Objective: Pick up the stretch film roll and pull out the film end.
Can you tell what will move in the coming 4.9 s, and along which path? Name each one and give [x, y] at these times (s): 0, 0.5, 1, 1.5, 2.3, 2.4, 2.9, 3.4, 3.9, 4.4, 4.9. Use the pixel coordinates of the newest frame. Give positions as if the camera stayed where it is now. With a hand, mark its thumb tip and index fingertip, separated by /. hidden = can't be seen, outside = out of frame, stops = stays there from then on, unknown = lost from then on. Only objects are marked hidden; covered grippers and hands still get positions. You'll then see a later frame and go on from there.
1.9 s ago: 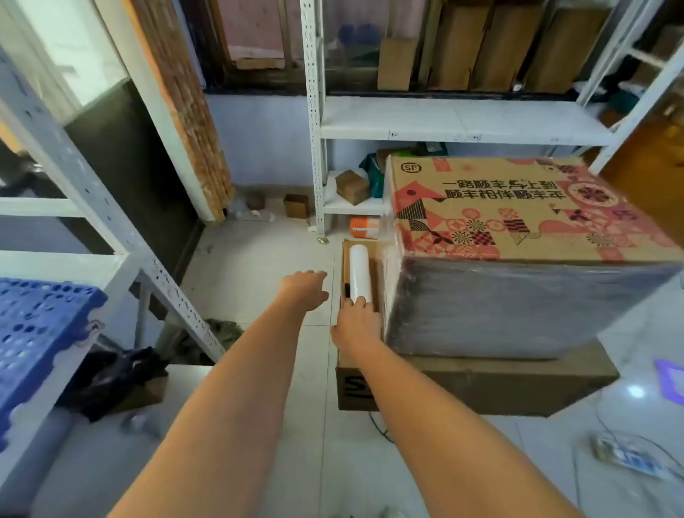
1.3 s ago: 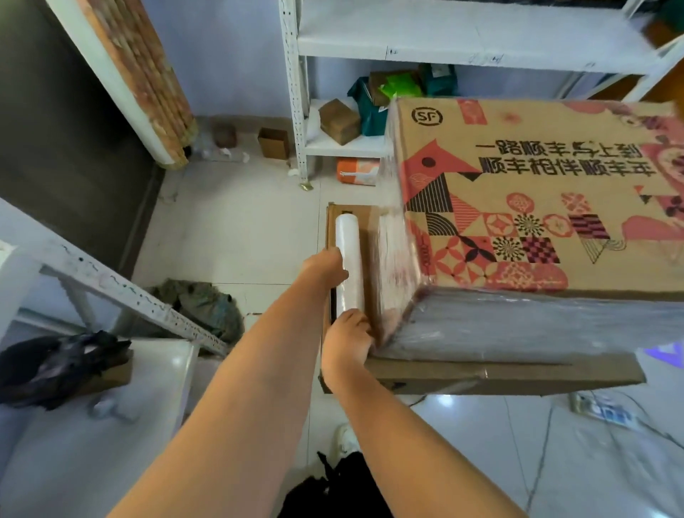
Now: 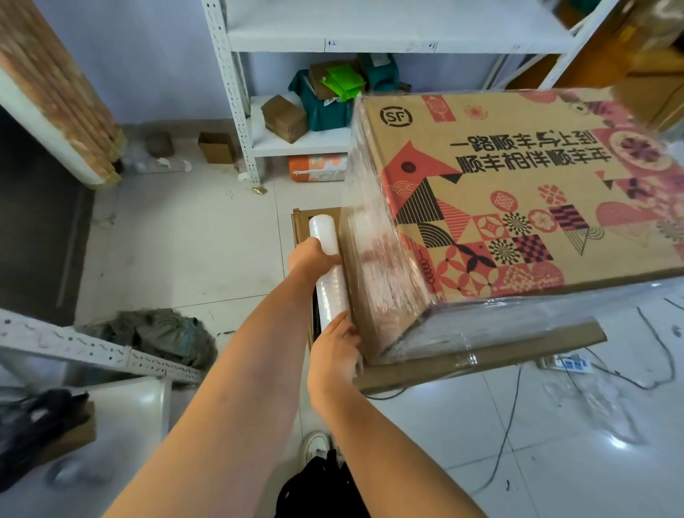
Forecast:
white stretch film roll: [330, 280] [313, 267] [312, 305] [418, 461] outside outside outside outside [683, 487] [683, 517] [676, 516]
left hand: [341, 258]/[321, 254] [320, 232]/[296, 234] [319, 239]/[289, 217] [453, 419]/[382, 331] outside outside outside outside outside outside outside
right hand: [339, 347]/[350, 307] [307, 342]/[342, 296] [292, 360]/[316, 305] [397, 504]/[408, 426] outside outside outside outside/[659, 436] outside/[654, 383] outside/[623, 424] outside/[635, 394]

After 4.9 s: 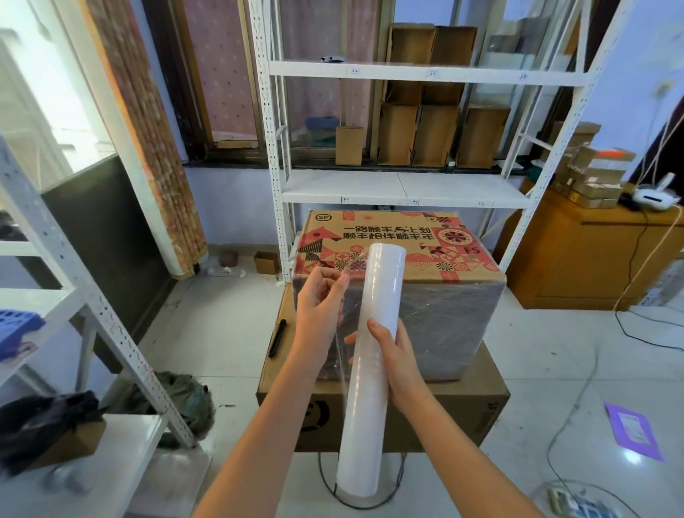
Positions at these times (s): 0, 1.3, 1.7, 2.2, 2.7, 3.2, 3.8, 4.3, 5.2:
white stretch film roll: [372, 367] [384, 354] [386, 347] [382, 333] [388, 328] [393, 321] [358, 354] [345, 355] [330, 348]
left hand: [344, 274]/[345, 280] [348, 340]/[347, 342] [367, 374]/[366, 374] [355, 373]/[355, 376] [363, 383]/[366, 387] [354, 380]/[352, 386] [335, 294]/[337, 295] [308, 297]/[310, 301] [291, 300]/[295, 304]
right hand: [360, 322]/[368, 313] [373, 303]/[364, 314] [375, 294]/[359, 317] [377, 280]/[356, 298] [390, 276]/[367, 294] [393, 270]/[371, 288] [342, 316]/[335, 313] [331, 324]/[337, 318] [309, 326]/[339, 310]

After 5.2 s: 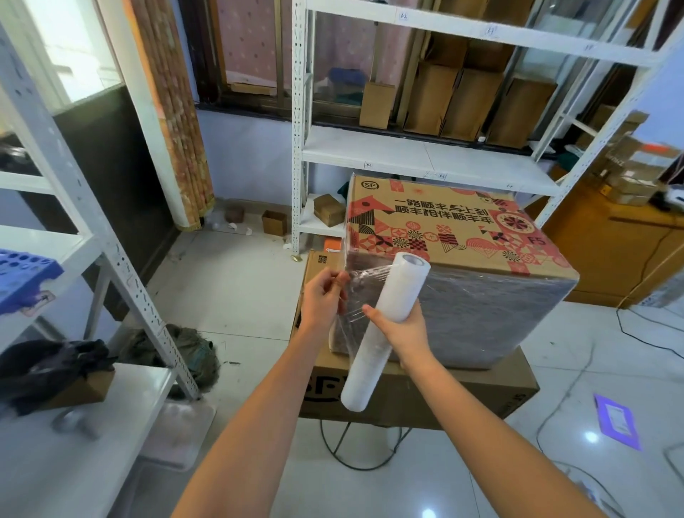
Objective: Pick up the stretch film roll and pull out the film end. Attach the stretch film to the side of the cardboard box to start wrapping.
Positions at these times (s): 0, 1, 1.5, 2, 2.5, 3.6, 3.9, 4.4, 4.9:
white stretch film roll: [383, 332] [374, 332] [375, 329] [375, 322] [367, 322] [379, 314] [381, 314] [380, 318] [379, 321]
left hand: [342, 276]/[348, 281] [345, 260]/[353, 265] [330, 260]/[338, 267] [335, 254]/[341, 257] [340, 249]/[341, 244] [358, 244]/[357, 243] [321, 260]/[327, 263] [355, 335]/[362, 335] [357, 342]/[362, 347]
right hand: [363, 307]/[393, 291] [355, 297]/[378, 281] [354, 300]/[377, 284] [353, 300]/[381, 288] [348, 297]/[379, 289] [361, 286]/[390, 287] [363, 285]/[389, 280] [364, 287]/[387, 280] [362, 290]/[383, 282]

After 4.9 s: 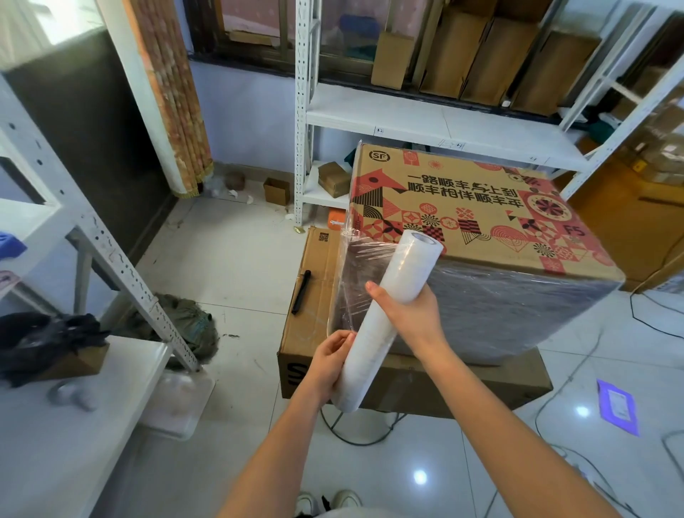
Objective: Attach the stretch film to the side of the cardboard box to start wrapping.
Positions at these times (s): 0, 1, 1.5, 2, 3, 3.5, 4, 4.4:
left hand: [358, 336]/[364, 342] [354, 335]/[360, 341] [352, 335]/[359, 336] [349, 332]/[356, 334] [356, 371]/[367, 374] [332, 356]/[340, 360] [321, 329]/[339, 343] [337, 322]/[341, 328]
right hand: [366, 285]/[390, 273] [363, 291]/[399, 277] [352, 329]/[394, 315] [350, 330]/[394, 309] [352, 328]/[395, 302] stops

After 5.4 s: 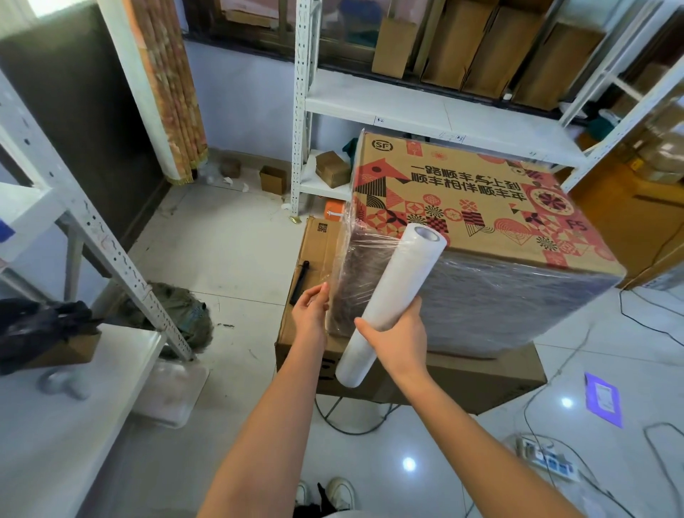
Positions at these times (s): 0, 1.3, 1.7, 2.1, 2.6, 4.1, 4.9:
left hand: [330, 286]/[327, 288] [330, 339]/[338, 332] [327, 334]/[326, 328] [331, 326]/[327, 321] [326, 319]/[329, 324] [314, 309]/[312, 306] [334, 271]/[334, 262]

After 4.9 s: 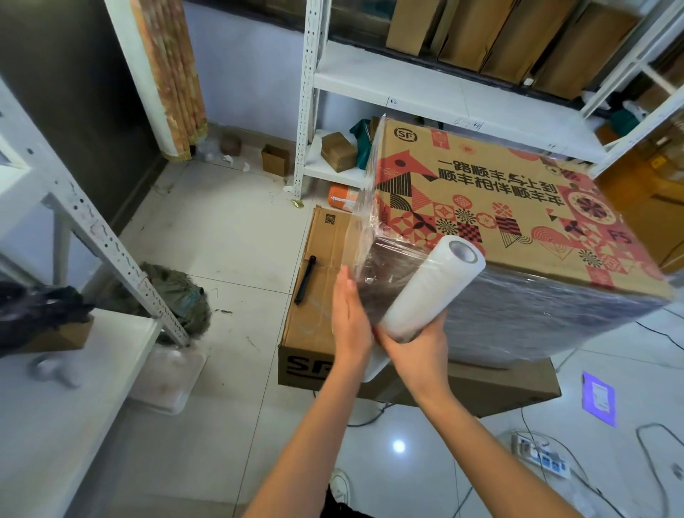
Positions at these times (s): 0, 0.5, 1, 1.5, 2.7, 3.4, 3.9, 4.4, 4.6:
white stretch film roll: [414, 308] [411, 310] [413, 308] [410, 307] [407, 327] [446, 335] [468, 328] [477, 326] [477, 330]
left hand: [349, 277]/[347, 264] [346, 269]/[357, 273] [356, 268]/[352, 260] [387, 233]/[390, 212] [386, 227]/[391, 224] [391, 225]/[391, 223] [383, 227]/[387, 227] [340, 325]/[340, 333] [352, 305]/[366, 303]
right hand: [369, 327]/[418, 300] [370, 328]/[419, 300] [372, 329]/[419, 296] [375, 324]/[417, 296] [373, 337]/[402, 308] [414, 335]/[439, 305] [433, 338]/[472, 319] [438, 324]/[493, 313] [438, 330]/[493, 316]

